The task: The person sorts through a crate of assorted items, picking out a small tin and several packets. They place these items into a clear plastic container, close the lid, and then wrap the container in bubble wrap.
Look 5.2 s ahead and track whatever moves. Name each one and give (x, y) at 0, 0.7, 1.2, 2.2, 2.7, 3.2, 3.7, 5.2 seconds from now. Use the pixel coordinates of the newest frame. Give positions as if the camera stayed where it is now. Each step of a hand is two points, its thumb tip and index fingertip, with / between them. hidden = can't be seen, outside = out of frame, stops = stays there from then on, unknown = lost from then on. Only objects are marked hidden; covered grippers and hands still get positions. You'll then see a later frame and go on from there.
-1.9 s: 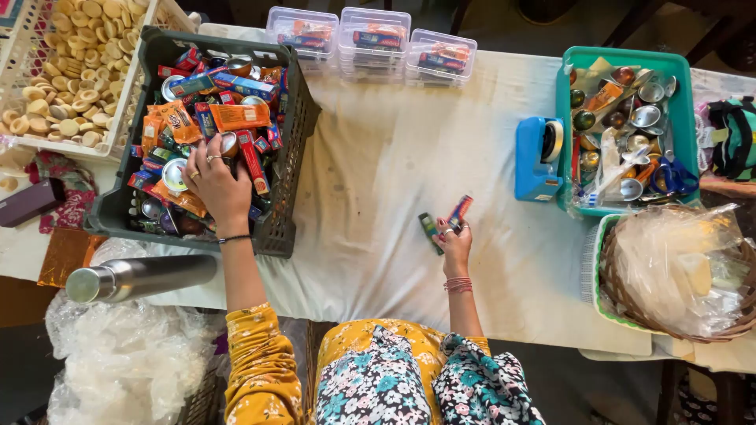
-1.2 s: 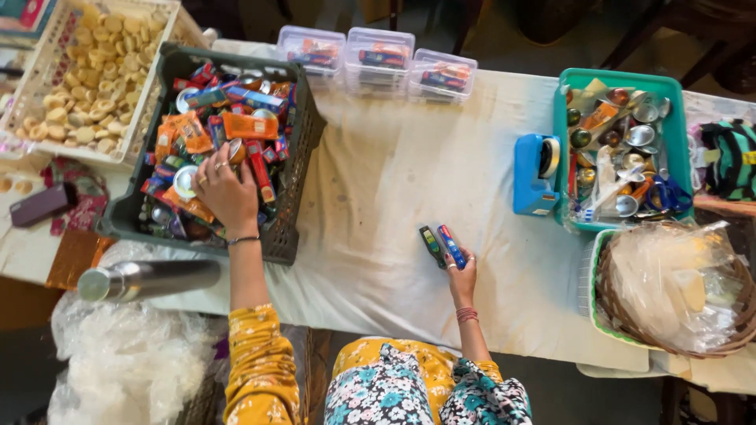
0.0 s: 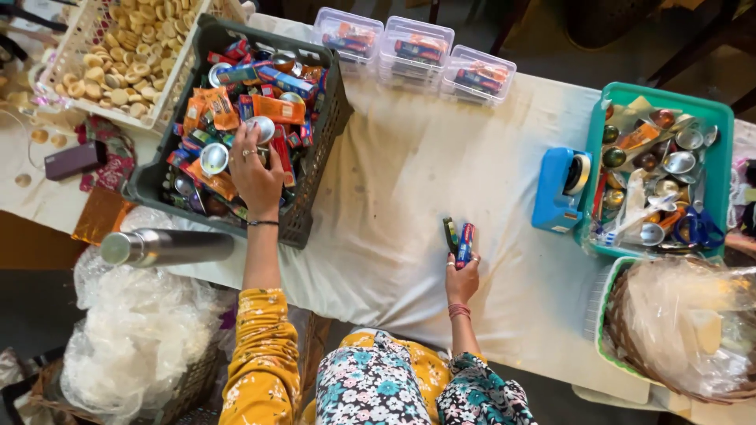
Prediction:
small red and blue toothpaste box: (465, 243) (468, 243) (470, 241) (466, 235) (460, 230) (459, 231) (459, 226) (444, 201)
small dark green bottle: (451, 236) (458, 237) (461, 237) (456, 232) (448, 228) (447, 231) (445, 227) (426, 202)
small round metal tin with yellow contents: (260, 130) (256, 127) (427, 223) (440, 203) stops
left hand: (269, 145)/(254, 127) (265, 138)/(252, 123) (433, 232)/(431, 217) (441, 275)/(440, 257) (334, 225)/(333, 213) (288, 227)/(266, 213) (290, 226)/(262, 210) (284, 125)/(274, 114)
right hand: (451, 254)/(470, 252) (456, 253)/(466, 258) (451, 256)/(467, 260) (452, 249)/(461, 255) (448, 243)/(456, 252) (446, 245)/(453, 254) (447, 238)/(451, 241) (427, 223)/(434, 224)

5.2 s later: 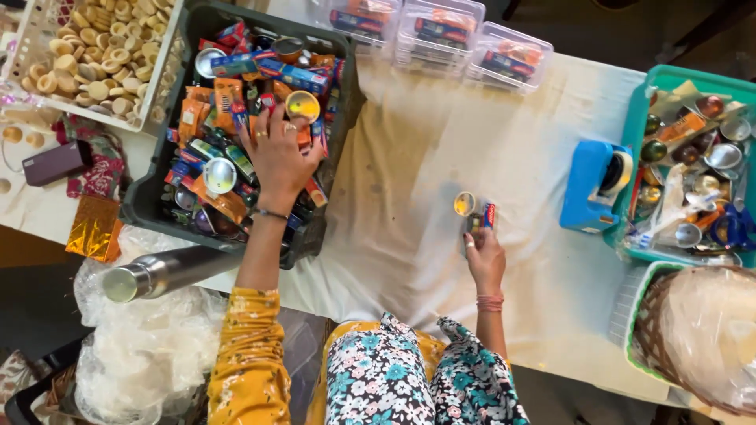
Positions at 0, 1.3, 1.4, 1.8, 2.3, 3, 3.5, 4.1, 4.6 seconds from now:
left hand: (315, 140)/(303, 127) (305, 165)/(306, 156) (303, 163)/(309, 155) (295, 158)/(304, 152) (294, 161)/(308, 155) (293, 170)/(294, 164) (292, 171)/(293, 164) (293, 165)/(287, 141) (290, 165)/(290, 145)
right hand: (466, 236)/(473, 236) (326, 156)/(320, 140) (326, 143)/(323, 136) (329, 100)/(324, 92) (336, 179)/(327, 154) (331, 135)/(320, 114) (320, 169)/(300, 143) (305, 164)/(297, 146) (335, 83)/(328, 69)

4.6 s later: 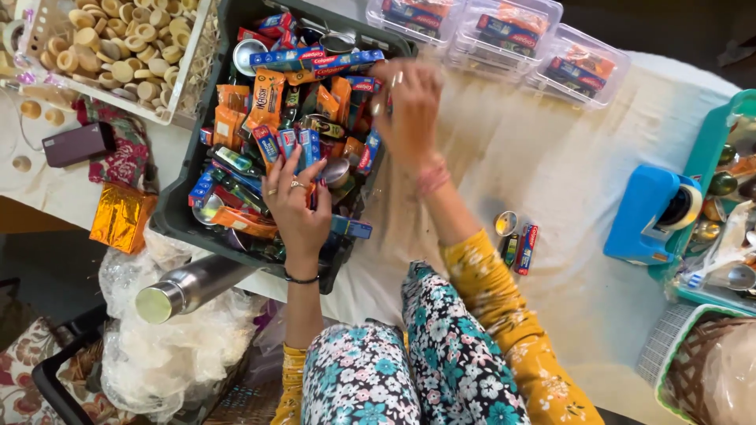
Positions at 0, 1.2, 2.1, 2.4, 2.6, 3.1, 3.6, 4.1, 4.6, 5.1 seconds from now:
left hand: (321, 185)/(323, 162) (327, 181)/(329, 159) (327, 184)/(328, 162) (326, 180)/(325, 168) (327, 178)/(328, 163) (331, 179)/(333, 162) (325, 177)/(325, 164) (324, 178)/(324, 156) (323, 218)/(287, 186) (331, 222)/(275, 188)
right hand: (383, 93)/(376, 75) (334, 146)/(354, 117) (335, 135)/(367, 76) (332, 158)/(346, 85) (363, 96)/(368, 54) (355, 85)/(364, 67) (332, 135)/(354, 99) (356, 183)/(359, 143) (345, 178)/(342, 149) (336, 101)/(342, 34)

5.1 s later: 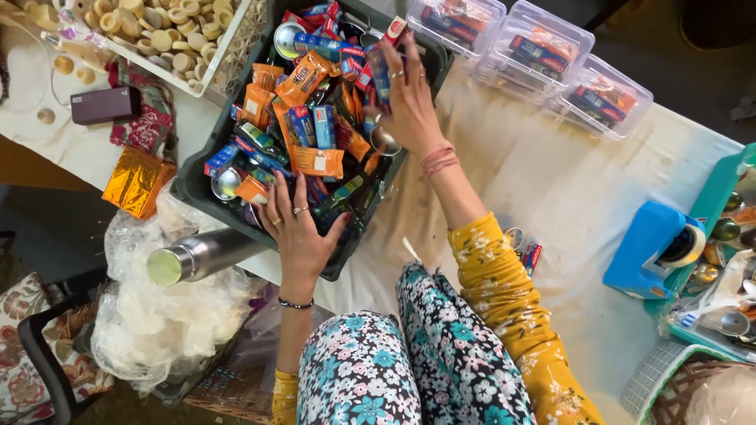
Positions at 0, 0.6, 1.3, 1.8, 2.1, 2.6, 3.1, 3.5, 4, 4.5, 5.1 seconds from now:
small red and blue toothpaste box: (532, 257) (532, 257) (532, 257) (539, 277) (513, 280) (525, 298) (530, 301) (548, 301) (572, 301) (560, 290) hidden
red patterned cloth: hidden (347, 135) (600, 341) (577, 338) (590, 341) (526, 306) (541, 293) (579, 305) (577, 307) (558, 303) (548, 302)
left hand: (346, 217)/(299, 175) (344, 214)/(319, 176) (415, 293)/(414, 282) (540, 312)/(560, 284) (499, 299)/(504, 276) (508, 308)/(514, 297) (529, 326)/(535, 315) (571, 336)/(553, 305) (570, 326)/(546, 306) (536, 302)/(522, 298) (539, 331)/(522, 319)
right hand: (370, 103)/(388, 41) (356, 130)/(351, 123) (629, 362)/(623, 362) (600, 361)/(597, 353) (609, 351)/(610, 346) (525, 307)/(522, 298) (549, 299)/(546, 293) (602, 299)/(592, 294) (590, 303)/(578, 289) (570, 296)/(557, 284) (581, 296)/(551, 296)

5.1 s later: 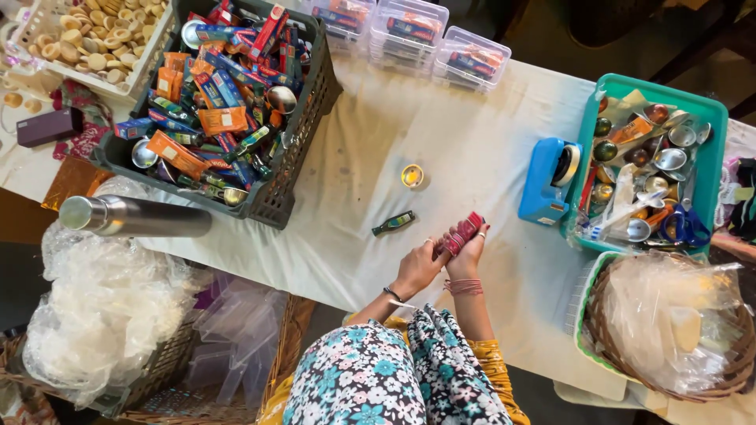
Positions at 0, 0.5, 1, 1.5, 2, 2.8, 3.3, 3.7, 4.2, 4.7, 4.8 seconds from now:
small red and blue toothpaste box: hidden hidden hidden (442, 258) (444, 246) (462, 229) (472, 219) (478, 222) (478, 222) hidden hidden
small dark green bottle: (393, 222) (393, 222) (393, 222) (393, 222) (393, 222) (393, 222) (395, 230) (419, 220) (455, 206) (459, 239) (460, 246)
red patterned cloth: (462, 234) (454, 233) (449, 249) (457, 253) (460, 247) (456, 225) (464, 240) (437, 219) (442, 212) (464, 213) (476, 220)
left hand: (449, 250)/(437, 248) (450, 249)/(435, 249) (445, 262)/(442, 253) (450, 251)/(434, 244) (448, 254)/(450, 257) (450, 243)/(451, 261) (392, 237)/(378, 224) (442, 228)/(428, 222) (441, 229)/(422, 212) (440, 239)/(432, 220) (452, 248)/(440, 228)
right hand: (487, 222)/(462, 227) (472, 220)/(455, 225) (478, 224)/(464, 222) (483, 232)/(466, 227) (492, 228)/(474, 223) (477, 203)/(473, 202) (481, 231)/(488, 210) (449, 211)/(442, 191) (448, 211)/(433, 208) (458, 211)/(450, 210) (478, 211)/(471, 212)

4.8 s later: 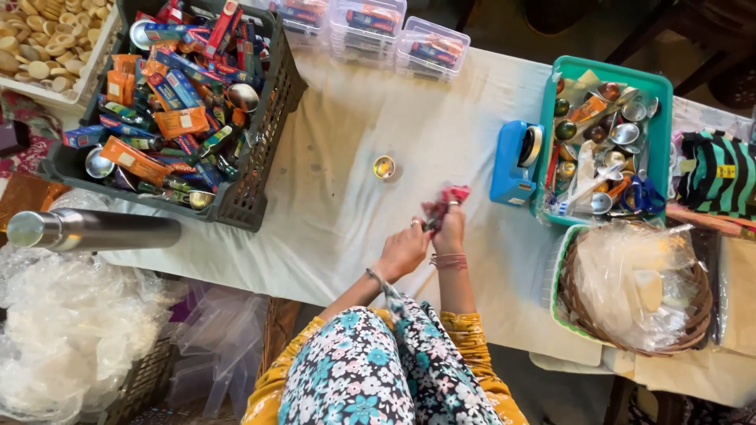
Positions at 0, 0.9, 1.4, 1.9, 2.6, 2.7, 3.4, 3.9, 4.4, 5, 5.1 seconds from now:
left hand: (426, 231)/(413, 213) (427, 224)/(417, 228) (428, 224)/(417, 226) (428, 231)/(423, 235) (426, 219)/(418, 217) (430, 234)/(420, 230) (433, 226)/(422, 237) (435, 238)/(421, 233) (430, 242)/(421, 238) (423, 232)/(427, 249) (420, 221)/(419, 244)
right hand: (448, 193)/(440, 195) (452, 189)/(440, 191) (451, 185)/(438, 188) (452, 191)/(439, 194) (446, 193)/(432, 194) (451, 193)/(436, 197) (450, 194)/(433, 192) (457, 193)/(440, 198) (459, 192)/(441, 200) (457, 200)/(446, 195) (443, 201)/(426, 201)

